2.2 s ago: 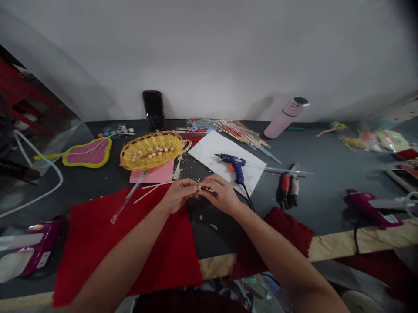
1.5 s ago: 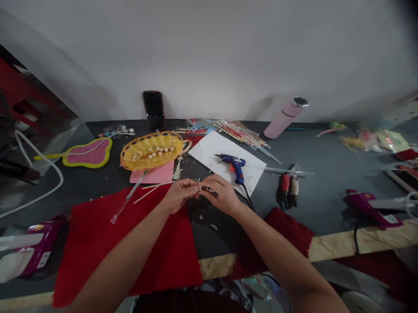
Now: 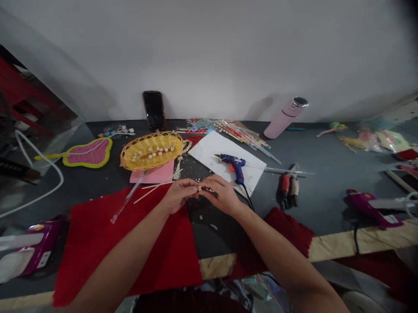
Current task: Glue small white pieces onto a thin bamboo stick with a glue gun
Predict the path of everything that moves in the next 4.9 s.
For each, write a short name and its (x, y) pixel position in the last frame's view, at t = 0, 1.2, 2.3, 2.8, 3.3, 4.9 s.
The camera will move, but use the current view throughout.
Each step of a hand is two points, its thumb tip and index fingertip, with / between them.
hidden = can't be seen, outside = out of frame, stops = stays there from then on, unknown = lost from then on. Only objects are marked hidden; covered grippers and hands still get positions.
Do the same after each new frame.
blue hot glue gun: (235, 163) (236, 164) (236, 156) (239, 155) (222, 172) (220, 172)
small cream bamboo craft piece: (199, 187) (195, 181) (192, 178) (186, 172) (189, 176) (189, 176)
left hand: (198, 189)/(201, 186) (192, 180)/(195, 181) (189, 178)/(190, 179) (184, 175)/(186, 174) (186, 177)/(188, 178) (186, 177)/(188, 177)
right hand: (202, 192)/(198, 185) (235, 170)/(241, 171) (242, 161)/(242, 160) (237, 176)/(235, 166) (226, 184)/(220, 184) (225, 186)/(220, 184)

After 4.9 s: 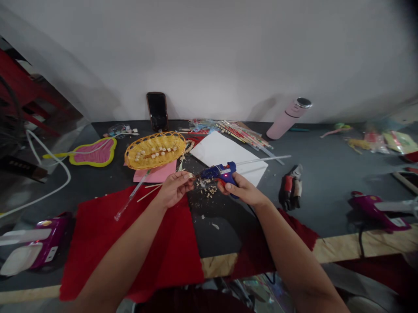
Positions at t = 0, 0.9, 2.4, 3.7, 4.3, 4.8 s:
blue hot glue gun: (223, 172) hidden (232, 161) stops
small cream bamboo craft piece: (191, 176) (191, 175) (198, 180) (201, 187) stops
left hand: (189, 176)/(191, 177) (189, 176)/(192, 176) (196, 181)/(197, 181) (199, 186)/(201, 187) (200, 187)/(202, 187) (201, 189)/(206, 191)

